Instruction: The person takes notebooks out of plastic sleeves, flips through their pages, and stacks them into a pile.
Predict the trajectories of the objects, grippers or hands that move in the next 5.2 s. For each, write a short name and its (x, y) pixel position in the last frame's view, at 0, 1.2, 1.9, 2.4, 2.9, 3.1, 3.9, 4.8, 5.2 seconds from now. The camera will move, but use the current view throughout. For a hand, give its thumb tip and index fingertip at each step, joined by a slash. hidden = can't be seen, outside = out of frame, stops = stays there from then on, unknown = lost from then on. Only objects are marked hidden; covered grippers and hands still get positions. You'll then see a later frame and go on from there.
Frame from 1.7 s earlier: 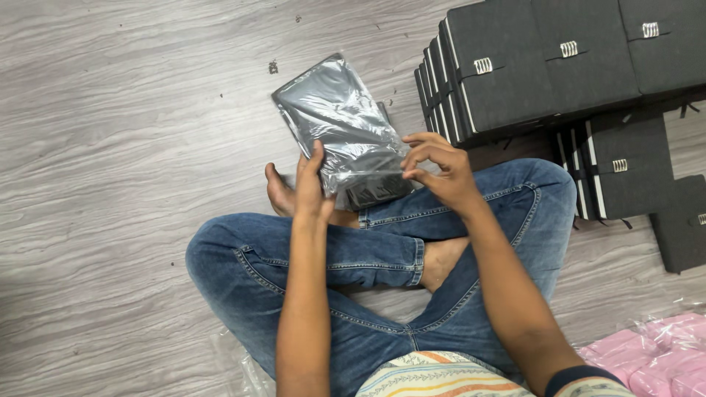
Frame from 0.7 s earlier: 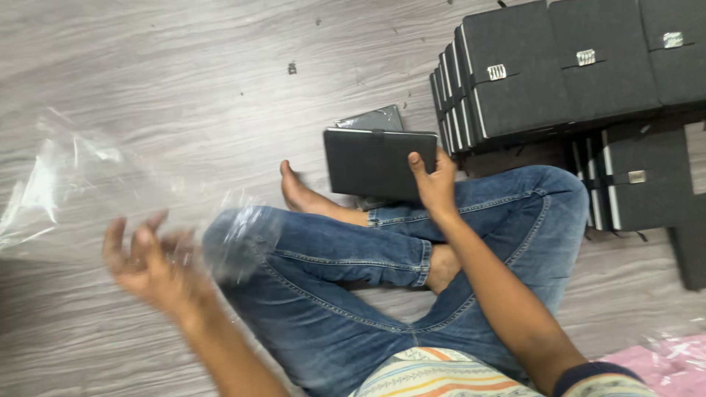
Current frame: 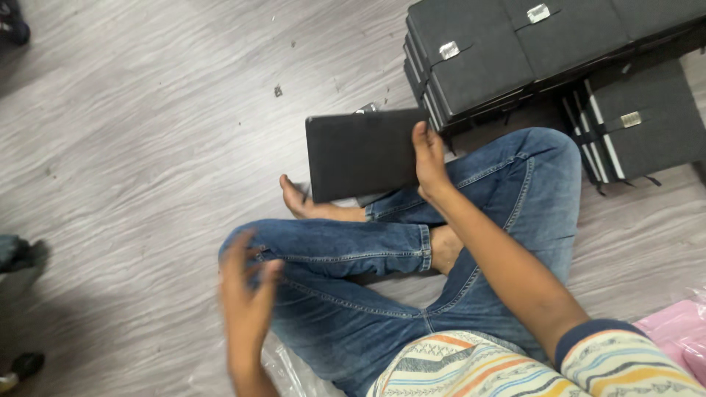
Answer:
black notebook with metal clasp: (366, 154) (350, 142) (342, 143) (344, 144) (335, 154) (334, 156) (343, 158) (336, 159) (336, 161)
left hand: (271, 265)/(243, 241) (358, 168)/(328, 152) (365, 171)/(324, 141) (359, 156)/(316, 142) (349, 160)/(320, 129) (342, 157)/(311, 130) (317, 166)/(314, 134) (316, 157)/(282, 137) (352, 166)/(307, 138)
right hand: (414, 127)/(402, 130) (364, 158)/(378, 125) (361, 163)/(364, 130) (390, 122)/(384, 119) (370, 138)/(363, 133) (368, 136)/(360, 135) (386, 133)/(382, 126) (389, 133)/(386, 123) (377, 142)/(374, 133)

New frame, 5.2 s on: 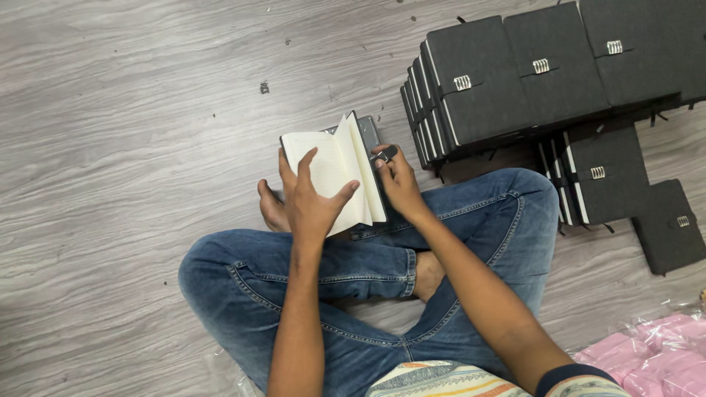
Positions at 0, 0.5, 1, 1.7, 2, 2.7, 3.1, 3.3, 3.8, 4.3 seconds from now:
black notebook with metal clasp: (336, 176) (334, 175) (338, 174) (344, 165) (347, 158) (345, 154) (360, 165) (364, 164) (347, 172) (344, 173)
left hand: (356, 184)/(312, 149) (337, 178)/(323, 177) (298, 179)/(294, 188) (331, 180)/(308, 141) (318, 160)/(293, 130) (303, 145)/(291, 113) (329, 170)/(319, 143) (333, 168)/(322, 140) (322, 183)/(291, 149) (337, 185)/(330, 156)
right hand: (378, 161)/(375, 152) (377, 158)/(376, 149) (409, 147)/(407, 138) (377, 187)/(382, 173) (380, 185)/(377, 151) (381, 176)/(381, 156) (375, 175)/(373, 160) (379, 172)/(375, 158) (378, 173)/(374, 158) (370, 173)/(368, 155)

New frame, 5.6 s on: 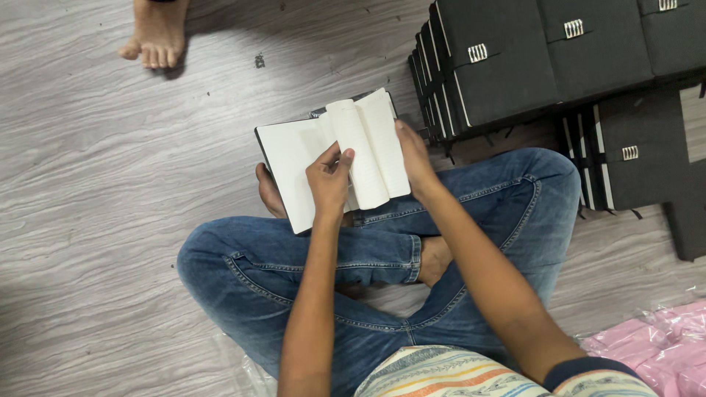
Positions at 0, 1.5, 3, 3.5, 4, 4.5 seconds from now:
black notebook with metal clasp: (334, 160) (335, 156) (340, 151) stops
left hand: (352, 151)/(345, 139) (348, 147)/(344, 136) (300, 154)/(300, 140) (281, 142)/(295, 145) (283, 139)/(300, 146) (281, 142)/(294, 143)
right hand: (398, 122)/(382, 122) (404, 117)/(387, 122) (379, 136)/(371, 138) (382, 135)/(368, 138) (379, 136)/(363, 137) (378, 138)/(360, 137)

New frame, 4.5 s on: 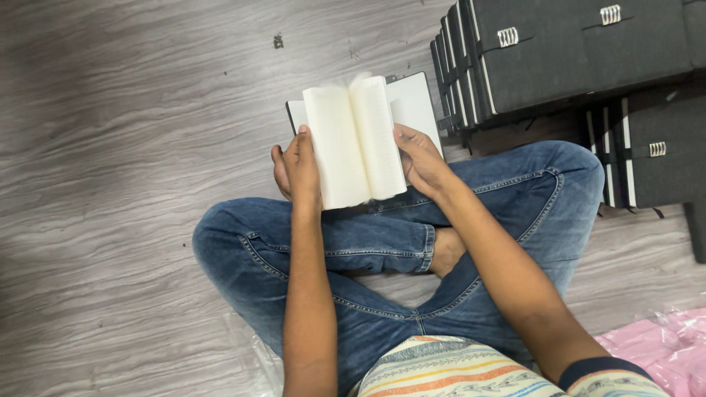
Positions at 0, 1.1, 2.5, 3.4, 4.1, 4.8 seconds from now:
black notebook with metal clasp: (362, 141) (384, 143) (383, 145) (377, 143) (380, 142) (388, 142)
left hand: (299, 131)/(310, 133) (364, 126)/(360, 113) (377, 145)/(366, 119) (368, 142)/(368, 117) (387, 182)/(386, 144) (368, 144)/(370, 125)
right hand: (396, 131)/(378, 129) (378, 150)/(379, 120) (387, 152)/(389, 123) (389, 140)/(391, 111) (411, 123)/(400, 117) (415, 136)/(404, 113)

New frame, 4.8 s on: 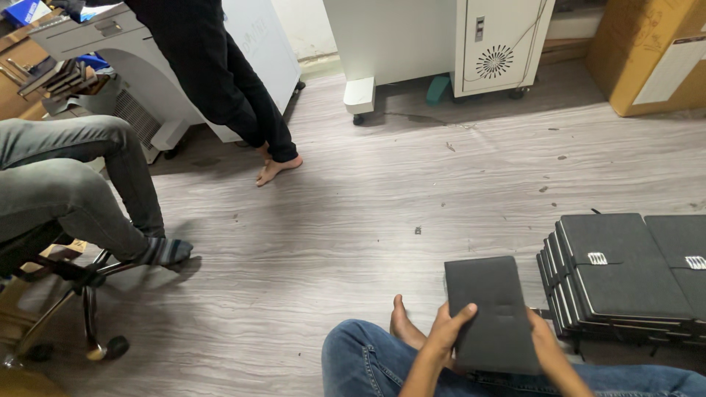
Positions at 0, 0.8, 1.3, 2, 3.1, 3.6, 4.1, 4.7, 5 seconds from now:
black notebook with metal clasp: (489, 314) (458, 305) (482, 312) (499, 320) (490, 327) (478, 324) (486, 321) (491, 316) (495, 321)
left hand: (473, 306)/(474, 298) (451, 303)/(448, 295) (473, 316)/(466, 301) (446, 307)/(429, 284) (469, 316)/(463, 300) (471, 322)/(462, 310) (447, 308)/(433, 290) (456, 313)/(452, 310) (454, 313)/(449, 313)
right hand: (512, 315)/(502, 297) (505, 326)/(493, 309) (501, 326)/(507, 305) (533, 322)/(541, 310) (509, 326)/(510, 310) (511, 320)/(530, 295) (528, 314)/(528, 304) (534, 322)/(543, 315) (533, 319)/(558, 293)

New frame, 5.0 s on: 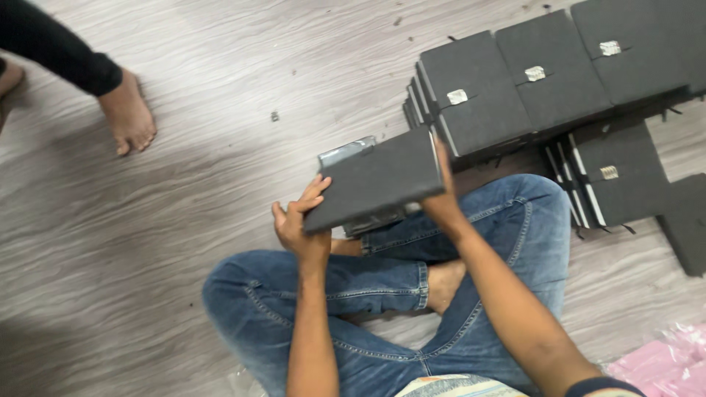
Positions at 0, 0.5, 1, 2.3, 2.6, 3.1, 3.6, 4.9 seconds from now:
black notebook with metal clasp: (375, 181) (345, 187) (448, 200) (627, 180) stops
black notebook in plastic sleeve: (359, 176) (359, 176) (359, 176) (359, 176) (359, 176) (363, 187) (358, 187) (345, 219)
left hand: (330, 200)/(323, 204) (315, 201)/(311, 185) (446, 258)/(426, 241) (464, 269)/(467, 258) (465, 304)/(463, 298) (340, 193)/(325, 189) (342, 202)/(325, 194) (263, 190)/(307, 184)
right hand: (406, 175)/(426, 140) (418, 184)/(415, 159) (481, 230)/(491, 180) (600, 197)/(651, 170) (477, 266)/(493, 243) (366, 203)/(387, 167) (382, 194)/(390, 174) (392, 179)/(380, 160)

